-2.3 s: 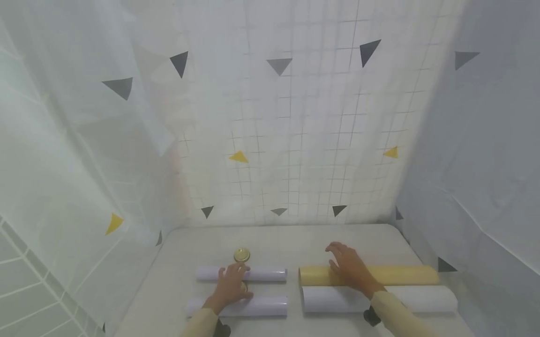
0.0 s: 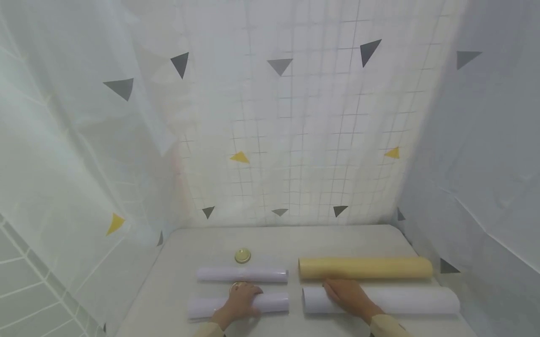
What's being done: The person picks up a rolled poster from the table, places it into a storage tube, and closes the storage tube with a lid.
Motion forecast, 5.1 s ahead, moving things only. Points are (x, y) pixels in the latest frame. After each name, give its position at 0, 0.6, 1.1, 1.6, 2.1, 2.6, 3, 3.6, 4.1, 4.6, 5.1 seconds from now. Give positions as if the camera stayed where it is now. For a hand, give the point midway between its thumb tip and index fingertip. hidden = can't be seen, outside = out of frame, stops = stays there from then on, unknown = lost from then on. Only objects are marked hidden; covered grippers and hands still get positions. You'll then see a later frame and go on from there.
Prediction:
rolled white poster: (239, 305) (244, 302) (249, 300) (250, 296) (250, 295) (250, 294) (249, 293) stops
white storage tube: (381, 301) (382, 298) (378, 295) (377, 294) (376, 295) (375, 294) (374, 293) (374, 293) (371, 292) stops
left hand: (267, 304) (272, 298) (280, 295) (279, 291) stops

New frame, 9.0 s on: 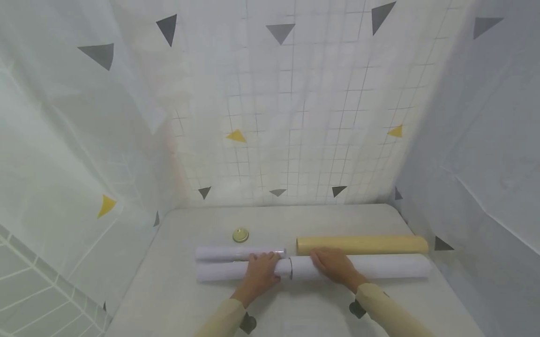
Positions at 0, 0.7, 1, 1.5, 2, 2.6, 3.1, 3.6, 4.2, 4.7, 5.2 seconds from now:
rolled white poster: (245, 271) (250, 273) (250, 272) (249, 271) (253, 270) (258, 269) (265, 269) (266, 272) (266, 270) (267, 269) (272, 269)
left hand: (286, 268) (291, 273) (288, 271) (271, 272) (274, 269) (282, 268) (290, 268) (290, 269) (264, 269) (263, 270) (274, 270)

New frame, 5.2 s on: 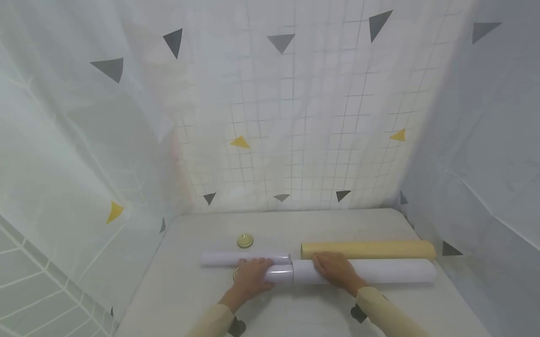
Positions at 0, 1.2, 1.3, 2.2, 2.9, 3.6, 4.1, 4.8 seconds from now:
rolled white poster: (276, 273) (276, 276) (277, 276) (283, 276) (288, 274) hidden hidden hidden
left hand: (278, 275) (266, 277) (269, 276) (287, 277) (294, 276) (301, 278) (277, 267) (260, 269)

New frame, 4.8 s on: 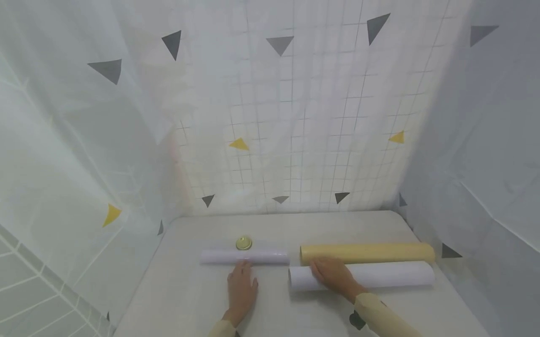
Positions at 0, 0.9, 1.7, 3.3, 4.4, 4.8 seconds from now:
round gold lid: hidden (245, 276) (251, 278) hidden hidden (289, 272)
left hand: (259, 272) (253, 272) (258, 276) (289, 274) (298, 268) (302, 266)

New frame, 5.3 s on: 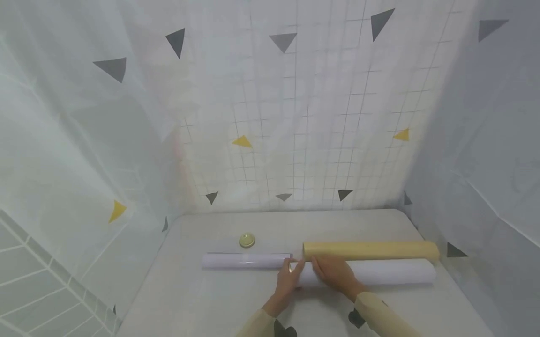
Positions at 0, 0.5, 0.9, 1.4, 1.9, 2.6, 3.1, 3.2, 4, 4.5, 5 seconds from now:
left hand: (306, 263) (306, 261) (306, 260) (304, 261) (304, 266) (306, 269) (306, 270) (306, 271) (296, 264) (267, 264) (270, 265)
right hand: (323, 265) (322, 264) (323, 263) (320, 263) (319, 267) (322, 270) (325, 244) (326, 246) (340, 252) stops

